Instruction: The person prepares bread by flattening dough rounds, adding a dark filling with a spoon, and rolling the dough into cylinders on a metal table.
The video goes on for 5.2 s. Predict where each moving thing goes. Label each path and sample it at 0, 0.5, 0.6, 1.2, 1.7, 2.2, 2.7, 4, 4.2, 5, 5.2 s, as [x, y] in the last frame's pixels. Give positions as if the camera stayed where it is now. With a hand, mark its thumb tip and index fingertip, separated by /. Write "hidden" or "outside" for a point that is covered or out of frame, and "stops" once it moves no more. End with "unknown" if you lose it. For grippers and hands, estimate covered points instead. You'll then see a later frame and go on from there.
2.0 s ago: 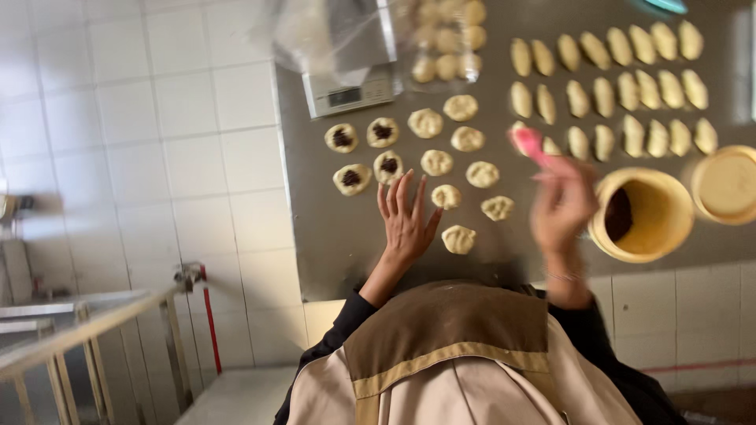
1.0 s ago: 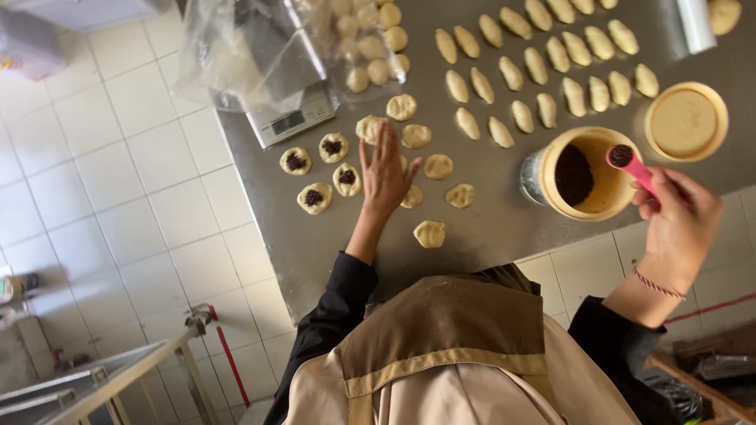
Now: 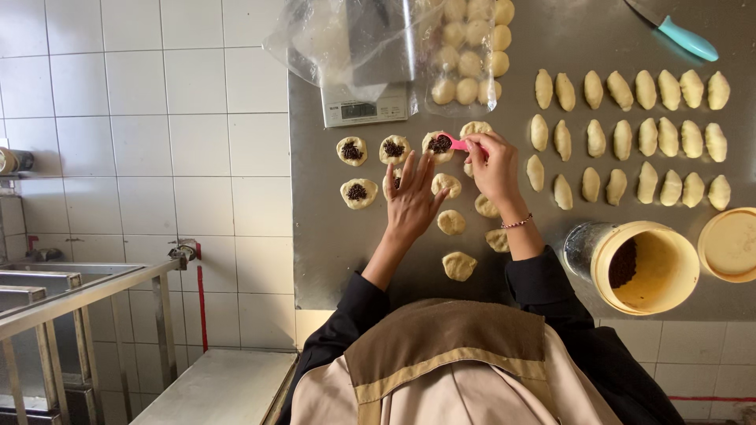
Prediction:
pink measuring spoon: [455, 144] [469, 176] [466, 186] [599, 218] [609, 250] [666, 256] [520, 124] [515, 135] [511, 151] [647, 228] [585, 236]
left hand: [448, 189]/[430, 156] [454, 227]/[444, 188] [453, 228]/[442, 191] [495, 245]/[494, 219] [564, 313]/[575, 244] [482, 172]/[468, 134] [490, 158]/[476, 125] [485, 202]/[472, 166] [487, 205]/[472, 168] [521, 262]/[527, 221] [556, 308]/[568, 241]
right hand: [469, 141]/[466, 138] [483, 174]/[477, 172] [479, 184]/[474, 180] [618, 236]/[612, 229] [617, 252]/[608, 246] [684, 268]/[678, 262] [540, 130]/[530, 128] [530, 140]/[523, 137] [526, 154]/[520, 152] [658, 241]/[651, 241] [605, 239]/[601, 234]

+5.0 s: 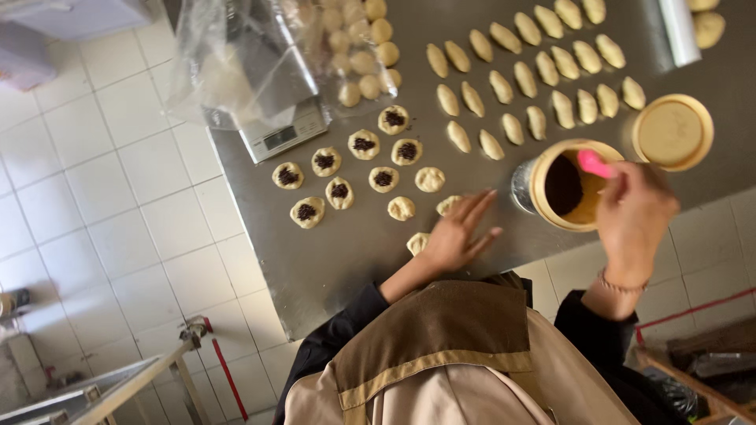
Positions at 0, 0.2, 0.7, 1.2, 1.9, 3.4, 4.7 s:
pink measuring spoon: [598, 165] [554, 191] [626, 195] [502, 180] [458, 168] [536, 171] [481, 231]
left hand: [497, 232]/[490, 192] [539, 265]/[529, 199] [476, 204]/[450, 164] [471, 217]/[450, 177] [429, 223]/[411, 196] [418, 247]/[415, 231] [438, 285]/[428, 244]
right hand: [612, 174]/[605, 176] [572, 188]/[568, 185] [645, 199]/[639, 196] [525, 187]/[518, 183] [475, 168]/[469, 168] [551, 200]/[542, 190] [494, 238]/[489, 231]

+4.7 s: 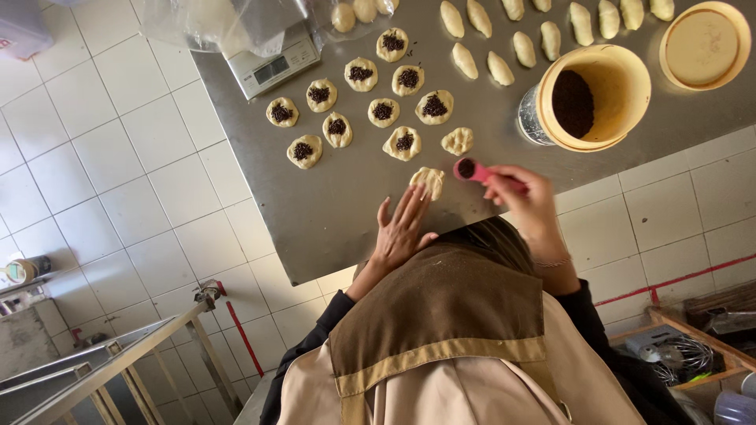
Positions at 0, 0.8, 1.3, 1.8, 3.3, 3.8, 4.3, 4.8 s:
pink measuring spoon: [477, 172] [475, 162] [502, 162] [488, 148] hidden hidden hidden hidden
plastic tub of dark filling: [587, 99] [587, 99] [587, 99] [587, 99] [566, 130] [593, 23] outside outside
round cream tub lid: [705, 47] [705, 47] [705, 47] [705, 47] [633, 102] [598, 11] outside outside
filled dough piece: [281, 112] [281, 112] [281, 112] [281, 112] [281, 112] [281, 112] [281, 112] [303, 119]
left hand: [439, 237]/[426, 196] [458, 205]/[444, 170] [472, 180]/[452, 138] [478, 202]/[454, 157] [569, 166]/[521, 137] [616, 82]/[586, 35] outside [292, 118]/[288, 108]
right hand: [492, 178]/[486, 172] [490, 170]/[486, 164] [519, 169]/[514, 163] [499, 156]/[496, 151] [583, 178]/[592, 137] outside [740, 9]/outside [310, 100]/[303, 94]

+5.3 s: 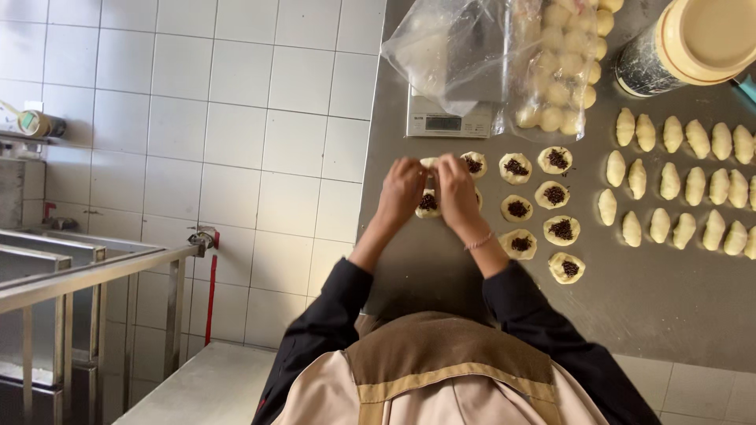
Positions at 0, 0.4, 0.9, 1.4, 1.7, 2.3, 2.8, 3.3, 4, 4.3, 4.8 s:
filled dough piece: [429, 164] [428, 165] [428, 172] [426, 183] [422, 166] [406, 165] stops
filled dough piece: [428, 203] [428, 203] [428, 203] [428, 203] [428, 203] [428, 203] [433, 210] [431, 214] [432, 217] [427, 231] [399, 185]
left hand: [423, 175]/[423, 172] [415, 183]/[414, 168] [425, 201]/[426, 179] [424, 190]/[425, 164] [417, 173]/[419, 141] [403, 181]/[402, 166] [429, 202]/[428, 199] [425, 235]/[423, 216] [431, 227]/[421, 198] [418, 239]/[417, 208] [392, 191]/[396, 179]
right hand: [434, 166]/[433, 163] [442, 189]/[441, 179] [431, 197]/[432, 181] [429, 189]/[429, 165] [424, 173]/[427, 156] [430, 181]/[431, 171] [439, 202]/[440, 197] [440, 235]/[441, 219] [436, 227]/[449, 203] [423, 241]/[439, 209] [407, 187]/[412, 181]

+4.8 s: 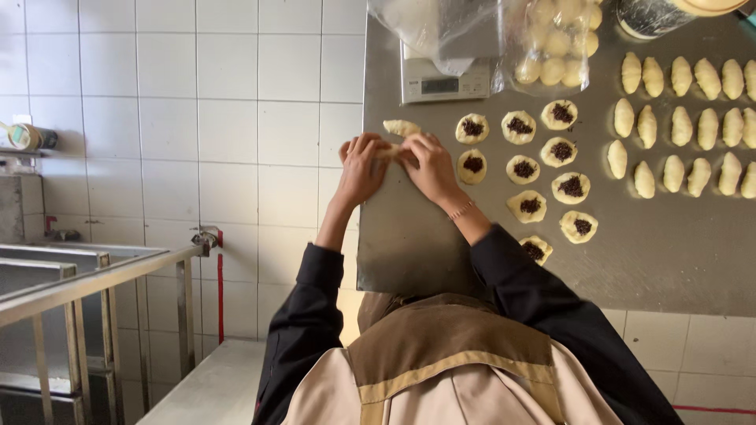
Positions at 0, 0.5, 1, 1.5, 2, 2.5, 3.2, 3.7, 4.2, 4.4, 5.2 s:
filled dough piece: [472, 128] [469, 124] [461, 124] [460, 130] [460, 138] [433, 184] [402, 172] [393, 181] stops
filled dough piece: [471, 166] [471, 166] [471, 166] [471, 166] [471, 166] [471, 166] [473, 167] [472, 173] [477, 171] [474, 175] [481, 191]
left hand: [385, 162]/[388, 149] [456, 120]/[464, 109] [450, 162]/[454, 145] [450, 168]/[454, 143] [444, 150]/[459, 119] [418, 192]/[428, 162] [411, 171]/[404, 157] [465, 157]/[463, 149] [457, 200]/[463, 175] [450, 192]/[457, 169] [466, 188]/[473, 160]
right hand: [400, 156]/[404, 149] [476, 120]/[474, 117] [458, 158]/[460, 145] [450, 162]/[457, 146] [457, 152]/[462, 138] [433, 192]/[434, 176] [461, 155]/[466, 146] [475, 156]/[476, 150] [466, 197]/[475, 176] [477, 195]/[482, 177] [472, 195]/[492, 168]

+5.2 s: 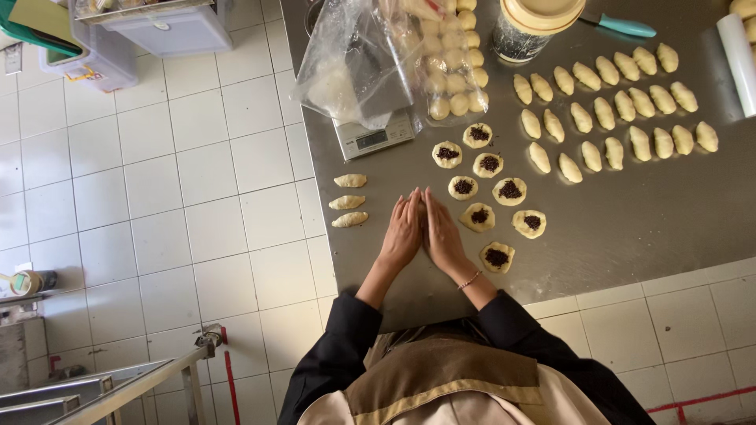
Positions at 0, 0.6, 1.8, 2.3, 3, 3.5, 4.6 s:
filled dough piece: [422, 213] [409, 236] [349, 249] stops
filled dough piece: [446, 155] [446, 155] [444, 163] [438, 166] [447, 171] [433, 159] [422, 198]
left hand: [418, 216]/[415, 191] [393, 245]/[384, 219] [433, 164]/[433, 144] [434, 160]/[431, 153] [443, 201]/[441, 179] [428, 187]/[427, 164] [412, 206]/[412, 173]
right hand: [425, 221]/[430, 192] [412, 239]/[408, 224] [456, 154]/[449, 150] [448, 159]/[447, 157] [453, 198]/[450, 182] [454, 183]/[446, 164] [423, 207]/[421, 181]

